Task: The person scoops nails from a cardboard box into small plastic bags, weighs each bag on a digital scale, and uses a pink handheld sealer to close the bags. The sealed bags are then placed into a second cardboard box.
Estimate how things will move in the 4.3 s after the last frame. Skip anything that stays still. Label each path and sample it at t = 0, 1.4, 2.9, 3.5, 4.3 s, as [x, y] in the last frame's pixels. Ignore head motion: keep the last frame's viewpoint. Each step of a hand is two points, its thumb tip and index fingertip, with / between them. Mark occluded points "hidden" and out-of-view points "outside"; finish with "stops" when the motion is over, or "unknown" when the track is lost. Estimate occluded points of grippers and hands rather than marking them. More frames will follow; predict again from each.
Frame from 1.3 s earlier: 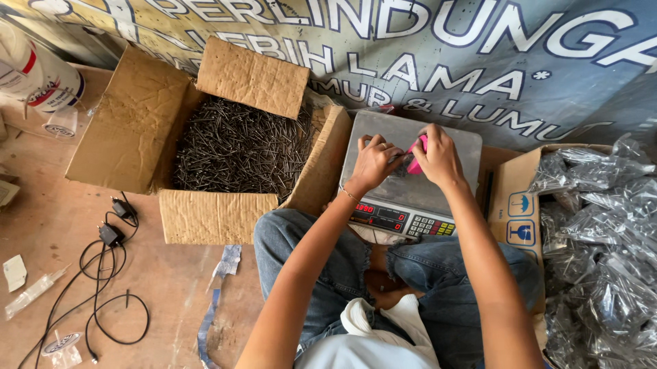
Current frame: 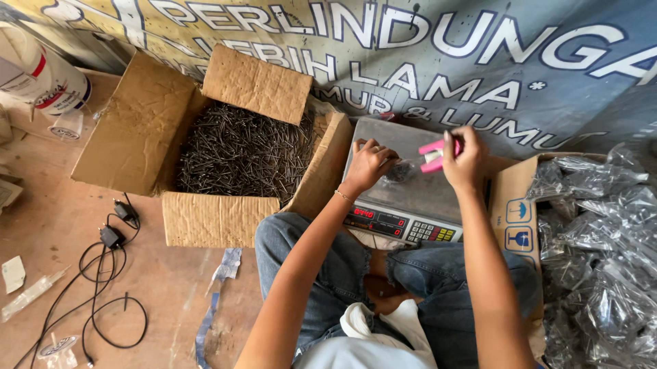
pink handheld sealer: [438, 155] [372, 238] stops
plastic bag filled with nails: [400, 170] [396, 175] [557, 241] outside outside
left hand: [404, 164]/[400, 160] [393, 187]/[387, 183] [547, 285]/[526, 253] outside outside
right hand: [447, 136]/[452, 138] [413, 192]/[418, 190] [543, 256]/[560, 249] outside outside

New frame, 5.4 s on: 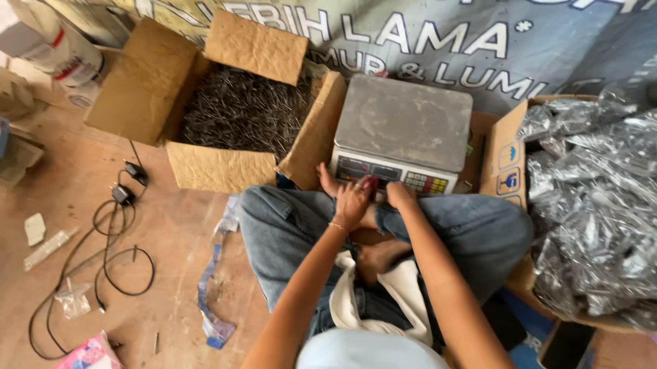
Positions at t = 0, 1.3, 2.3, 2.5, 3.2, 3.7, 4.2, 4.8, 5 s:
small clear plastic bag: hidden [392, 168] [380, 173] [381, 172] [371, 134] [382, 129] [393, 149] [382, 154] [391, 155]
left hand: [372, 196]/[377, 188] [402, 178]/[400, 158] [388, 168]/[375, 168] [377, 160]/[373, 166] [376, 164]/[371, 159] [378, 168]/[376, 158] [370, 169]/[376, 171] [365, 167]/[363, 152] [372, 166]/[372, 149]
right hand: [388, 198]/[390, 200] [403, 153]/[398, 161] [377, 176]/[390, 161] [389, 163]/[397, 158] [380, 165]/[391, 158] [382, 166]/[388, 167] [392, 168]/[406, 166] [386, 181]/[393, 156] [401, 172]/[395, 150]

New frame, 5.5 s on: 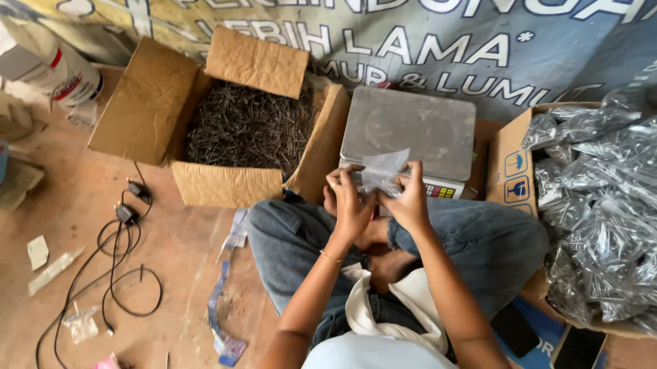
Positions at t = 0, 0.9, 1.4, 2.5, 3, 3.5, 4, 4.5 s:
small clear plastic bag: [383, 173] [254, 128] [223, 125] [227, 133] [233, 132] [248, 136] [245, 136] [242, 133]
handful of nails: hidden hidden hidden hidden [265, 142] [252, 132] hidden hidden
left hand: [373, 193]/[362, 168] [251, 135]/[246, 123] [218, 126]/[212, 114] [234, 135]/[224, 120] [236, 136]/[226, 121] [256, 143]/[247, 126] [252, 143]/[243, 125] [246, 139]/[238, 124]
right hand: [373, 195]/[398, 169] [272, 127]/[262, 132] [238, 117]/[241, 108] [254, 159]/[245, 138] [260, 153]/[260, 144] [258, 138]/[256, 132] [241, 136]/[243, 129] [291, 158]/[273, 147]

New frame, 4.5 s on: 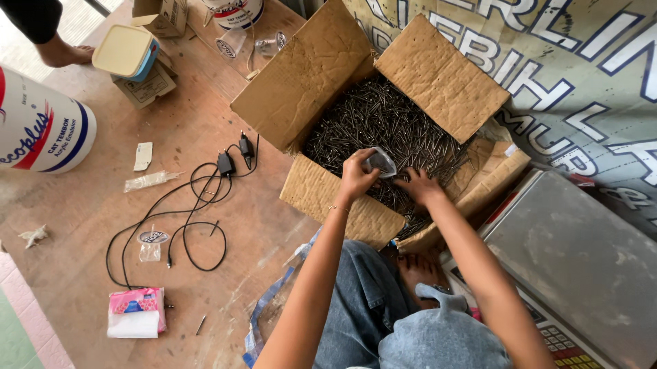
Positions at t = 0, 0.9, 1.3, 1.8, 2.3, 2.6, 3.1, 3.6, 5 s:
small clear plastic bag: [380, 163] [380, 167] [382, 167] [379, 167] [362, 150] [355, 154] [359, 160] [362, 162] [371, 169]
handful of nails: hidden hidden [416, 163] [383, 165] hidden hidden hidden hidden hidden
left hand: [382, 172]/[381, 149] [383, 175]/[386, 151] [383, 179]/[386, 154] [381, 178]/[383, 154] [357, 155]/[350, 134] [355, 159]/[348, 134] [362, 166]/[356, 138] [362, 169]/[362, 142] [373, 176]/[380, 153]
right hand: [410, 203]/[397, 179] [420, 204]/[415, 197] [411, 179]/[415, 166] [390, 174]/[384, 166] [359, 201]/[376, 181] [336, 206]/[350, 165] [343, 203]/[363, 185] [350, 205]/[356, 185] [381, 171]/[379, 159]

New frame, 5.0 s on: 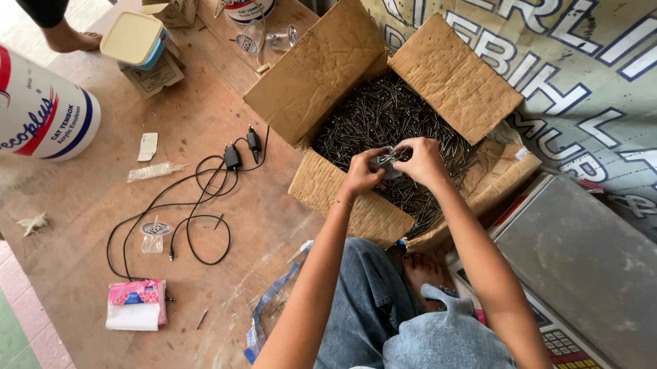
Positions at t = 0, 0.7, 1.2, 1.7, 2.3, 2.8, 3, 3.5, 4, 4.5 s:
small clear plastic bag: [386, 165] [389, 162] [390, 164] [394, 170] [403, 177] [402, 172] [400, 172] [400, 168] stops
handful of nails: hidden hidden hidden [413, 189] [400, 166] [402, 162] [410, 154] hidden hidden hidden
left hand: [387, 172]/[395, 148] [385, 166]/[394, 149] [390, 165]/[400, 148] [397, 175]/[410, 150] [409, 186]/[414, 162] [410, 182]/[413, 158] [407, 178]/[414, 157] [400, 170]/[405, 148] [401, 173]/[407, 153] [399, 176]/[409, 156]
right hand: [395, 167]/[393, 155] [405, 158]/[396, 148] [395, 214]/[395, 182] [412, 203]/[409, 185] [405, 174]/[398, 164] [412, 172]/[404, 164] [411, 165]/[407, 153] [409, 161]/[414, 150] [395, 157]/[404, 117] [394, 153]/[404, 122]

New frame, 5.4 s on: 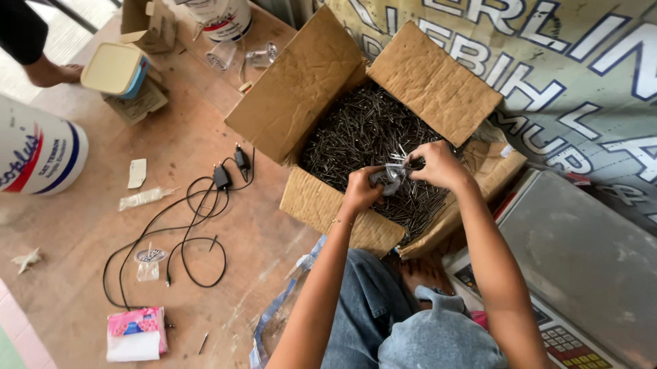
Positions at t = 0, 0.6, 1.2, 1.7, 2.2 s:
handful of nails: [404, 165] [390, 167] [389, 166] hidden hidden
right hand: [410, 179]/[408, 166] [395, 184]/[394, 171] [392, 175]/[385, 167] [388, 174]/[389, 175] [396, 197]/[394, 170]

